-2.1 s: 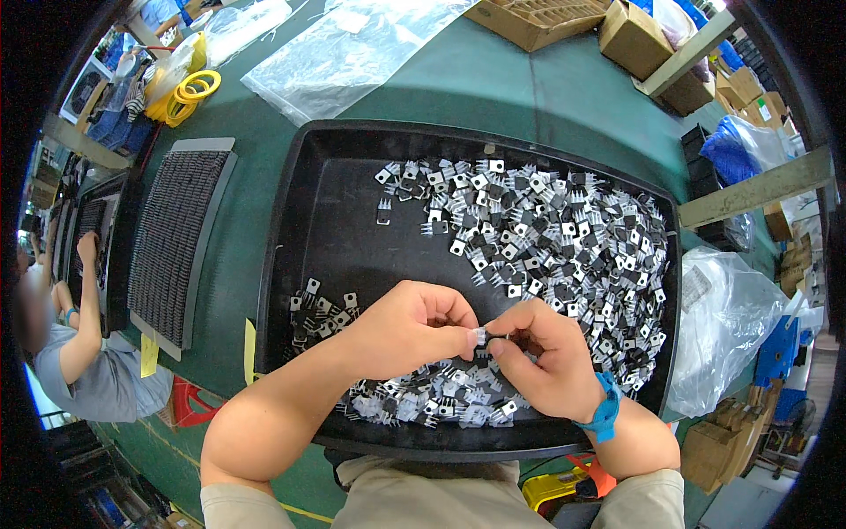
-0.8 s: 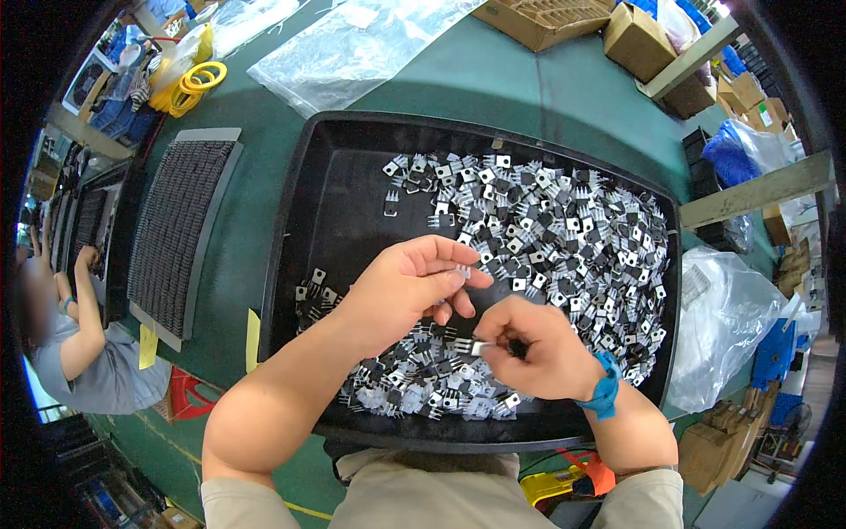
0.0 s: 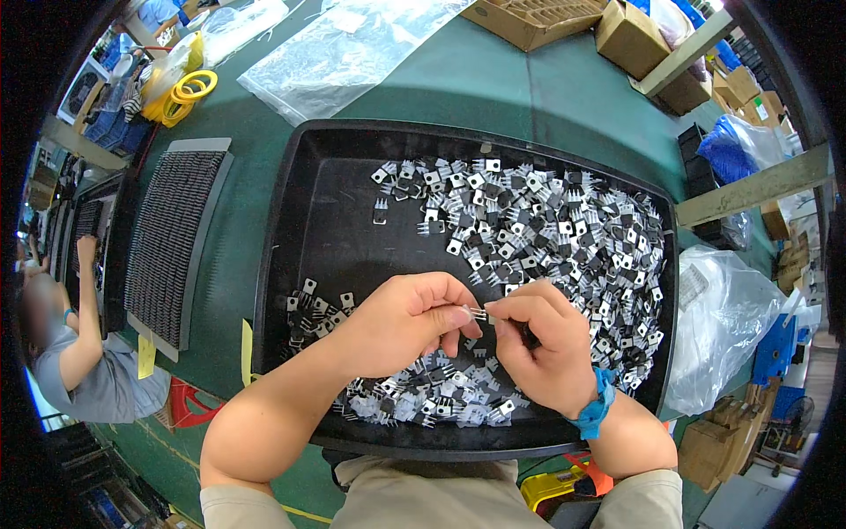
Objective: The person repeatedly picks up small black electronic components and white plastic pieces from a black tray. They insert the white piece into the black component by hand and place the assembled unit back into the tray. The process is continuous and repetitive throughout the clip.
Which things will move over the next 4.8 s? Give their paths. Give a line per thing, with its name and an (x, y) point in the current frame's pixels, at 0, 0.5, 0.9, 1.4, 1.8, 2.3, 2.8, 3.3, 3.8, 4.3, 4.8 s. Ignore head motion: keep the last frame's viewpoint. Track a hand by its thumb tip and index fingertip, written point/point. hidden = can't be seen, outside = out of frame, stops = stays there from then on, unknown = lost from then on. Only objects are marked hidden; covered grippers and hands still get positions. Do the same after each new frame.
small white plastic piece: (468, 312) (474, 322) (477, 315) (481, 315) (489, 312) hidden hidden hidden hidden hidden hidden
small white plastic piece: hidden hidden hidden hidden hidden (442, 279) (448, 273) (467, 303) (470, 313) (474, 313) (471, 322)
left hand: (464, 314)/(474, 316) (473, 318)/(473, 323) (477, 316)/(475, 325) (477, 317)/(475, 324) (466, 319)/(472, 307) (445, 278)/(457, 260) (449, 276)/(462, 263) (460, 301)/(468, 293) (465, 311)/(477, 304) (469, 314)/(474, 312) (474, 321)/(468, 327)
right hand: (504, 325)/(497, 310) (507, 319)/(498, 309) (504, 316)/(498, 305) (502, 316)/(494, 307) (512, 305)/(502, 301) (460, 347)/(440, 330) (486, 369)/(466, 344) (501, 338)/(492, 306) (499, 333)/(498, 312) (500, 328)/(498, 312) (487, 330)/(483, 318)

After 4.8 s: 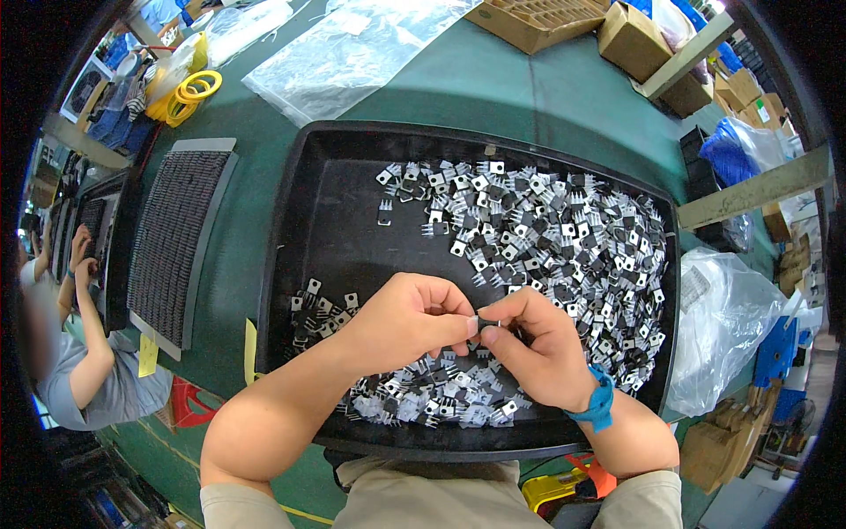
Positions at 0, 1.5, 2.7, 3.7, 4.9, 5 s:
handful of white plastic pieces: hidden hidden hidden (414, 354) (416, 344) (400, 328)
black three-pin component: hidden hidden hidden hidden (480, 353) (498, 348)
left hand: (477, 322)/(472, 327) (406, 217)/(413, 208) (359, 263)/(375, 307) (409, 297)/(428, 330) (425, 343)/(439, 335) (423, 341)/(429, 328)
right hand: (490, 331)/(486, 318) (488, 412)/(475, 377) (436, 408)/(411, 390) (415, 370)/(410, 341) (475, 330)/(470, 333) (493, 323)/(486, 330)

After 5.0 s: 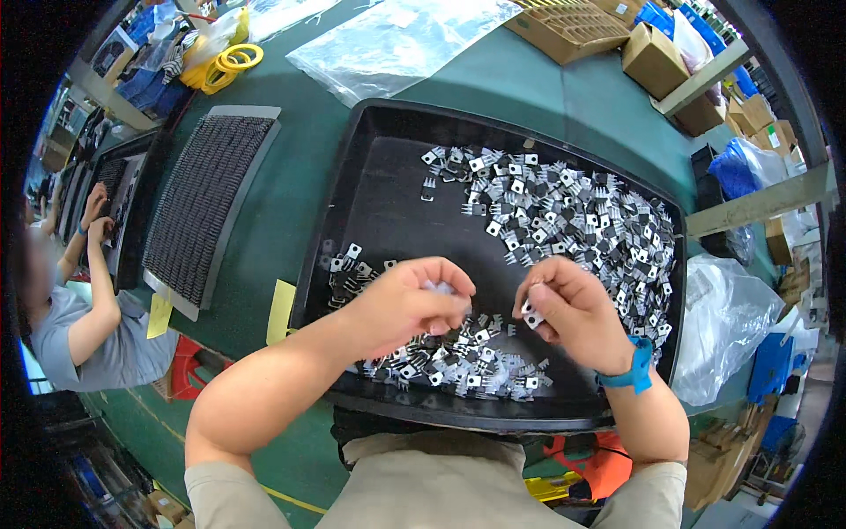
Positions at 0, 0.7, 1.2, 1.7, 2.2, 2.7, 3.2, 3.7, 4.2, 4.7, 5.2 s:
handful of white plastic pieces: (442, 291) (474, 288) (475, 307) (480, 318) (480, 311) (484, 312) (488, 314) (495, 318) (494, 324) (485, 316) (475, 308)
black three-pin component: hidden hidden hidden hidden hidden (547, 307) (534, 316) (537, 309) (537, 308) (524, 316) (550, 308)
small white plastic piece: hidden hidden hidden hidden hidden hidden (514, 302) (517, 304) (520, 305) (512, 315) (543, 310)
left hand: (463, 305)/(469, 294) (492, 276)/(505, 270) (493, 291)/(502, 299) (511, 294)/(511, 312) (497, 297)/(517, 295) (509, 296)/(516, 298) (510, 290)/(518, 302) (514, 298)/(517, 308) (518, 302)/(518, 314) (512, 318)/(507, 318) (504, 293)/(509, 296)
right hand: (529, 291)/(522, 298) (498, 387)/(516, 350) (513, 366)/(511, 351) (550, 333)/(566, 316) (510, 363)/(510, 356) (543, 317)/(549, 298) (530, 329)/(539, 311) (535, 319)/(538, 307) (534, 319)/(538, 307) (521, 328)/(523, 310) (553, 299)/(545, 289)

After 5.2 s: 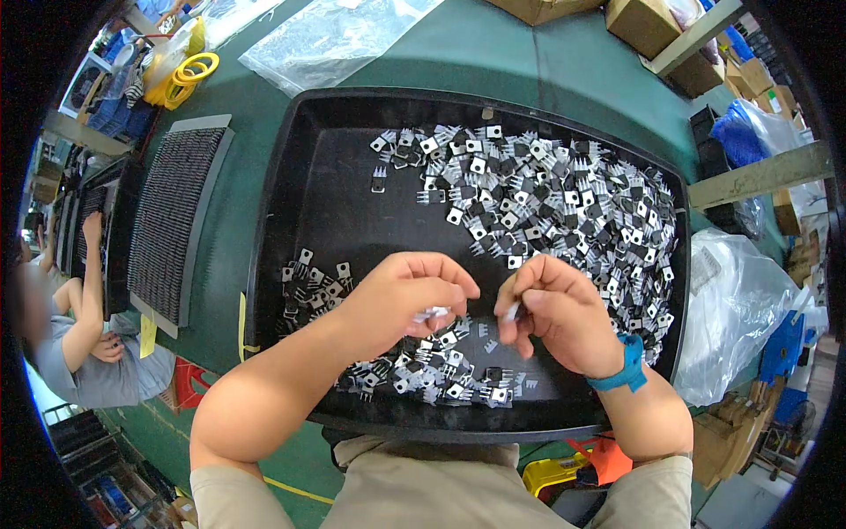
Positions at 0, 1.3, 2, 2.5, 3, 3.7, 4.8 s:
handful of white plastic pieces: (431, 313) (447, 281) (441, 283) (446, 294) hidden hidden (441, 273)
black three-pin component: hidden (518, 335) (509, 313) (503, 322) (503, 321) (492, 313) hidden
small white plastic piece: hidden (477, 293) (478, 302) (483, 314) (482, 318) (480, 313) hidden
left hand: (462, 294)/(471, 296) (465, 291)/(481, 276) (471, 299)/(483, 276) (476, 312)/(487, 300) (475, 309)/(477, 312) (476, 314)/(471, 319) (463, 287)/(472, 272)
right hand: (521, 300)/(512, 288) (512, 339)/(488, 300) (512, 330)/(512, 301) (504, 332)/(501, 305) (506, 330)/(500, 310) (502, 307)/(497, 300) (474, 365)/(467, 351)

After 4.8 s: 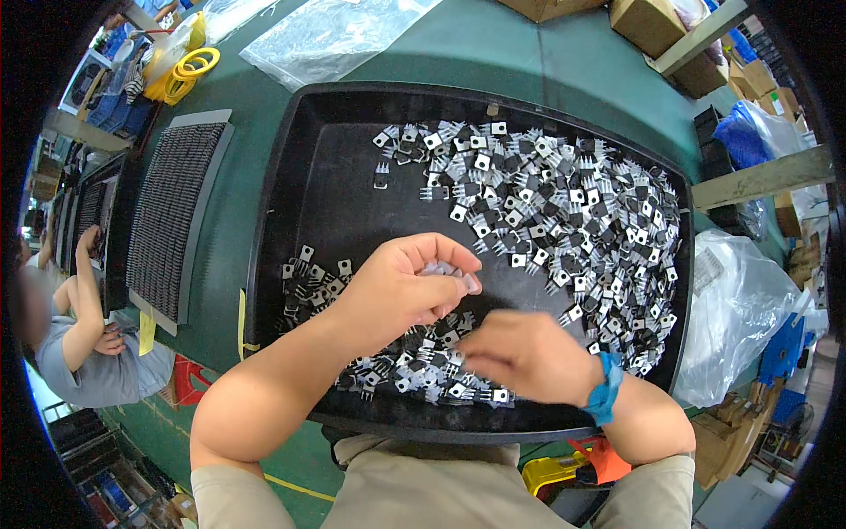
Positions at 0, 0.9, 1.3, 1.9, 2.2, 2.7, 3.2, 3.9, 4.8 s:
handful of white plastic pieces: (444, 271) (449, 277) (446, 286) (449, 287) (448, 288) (447, 286) (445, 278) (442, 267) hidden
black three-pin component: hidden hidden (535, 298) (513, 296) (508, 297) (498, 298) (505, 295) hidden hidden
small white plastic piece: hidden (465, 284) (480, 305) (487, 305) (488, 302) (483, 300) (487, 294) hidden hidden
left hand: (466, 286)/(475, 270) (463, 289)/(482, 275) (481, 306)/(485, 276) (482, 308)/(488, 254) (482, 311)/(487, 253) (484, 302)/(482, 254) (483, 301)/(480, 302) (453, 276)/(468, 262) (462, 289)/(482, 271)
right hand: (477, 364)/(469, 351) (476, 397)/(473, 385) (524, 310)/(498, 307) (519, 298)/(490, 281) (511, 302)/(485, 281) (500, 301)/(506, 289) (505, 299)/(510, 289) (488, 314)/(479, 301) (504, 343)/(499, 321)

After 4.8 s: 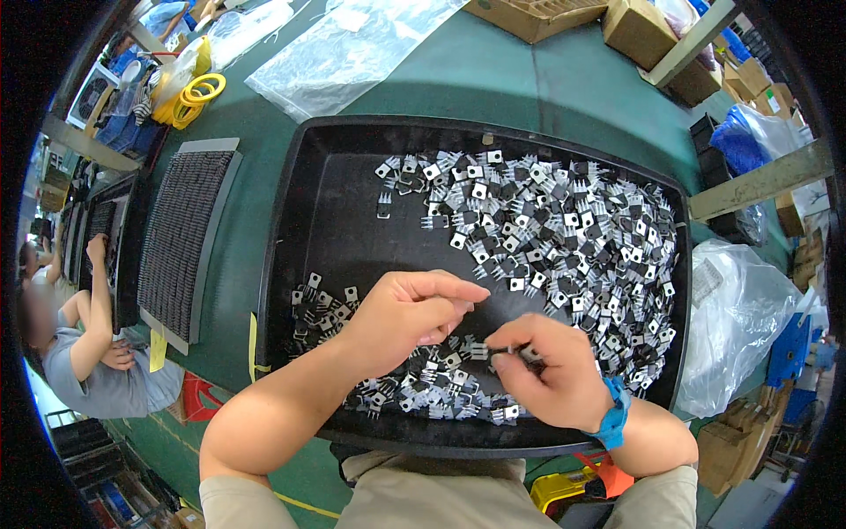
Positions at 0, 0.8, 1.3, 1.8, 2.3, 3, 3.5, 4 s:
handful of white plastic pieces: hidden (449, 324) (448, 310) (447, 296) (436, 321) (453, 314) (440, 339) (437, 343)
black three-pin component: (492, 352) (488, 346) (493, 330) hidden hidden hidden hidden hidden
left hand: (462, 314)/(480, 296) (478, 344)/(494, 312) (480, 336)/(475, 338) (461, 307)/(477, 289) (457, 295)/(478, 291) (473, 315)/(487, 307) (473, 319)/(488, 315) (473, 318)/(489, 316)
right hand: (502, 364)/(496, 344) (503, 349)/(495, 333) (504, 330)/(497, 317) (492, 362)/(493, 353) (508, 406)/(514, 395) (517, 332)/(514, 313) (514, 335)/(511, 323) (513, 334)/(511, 323)

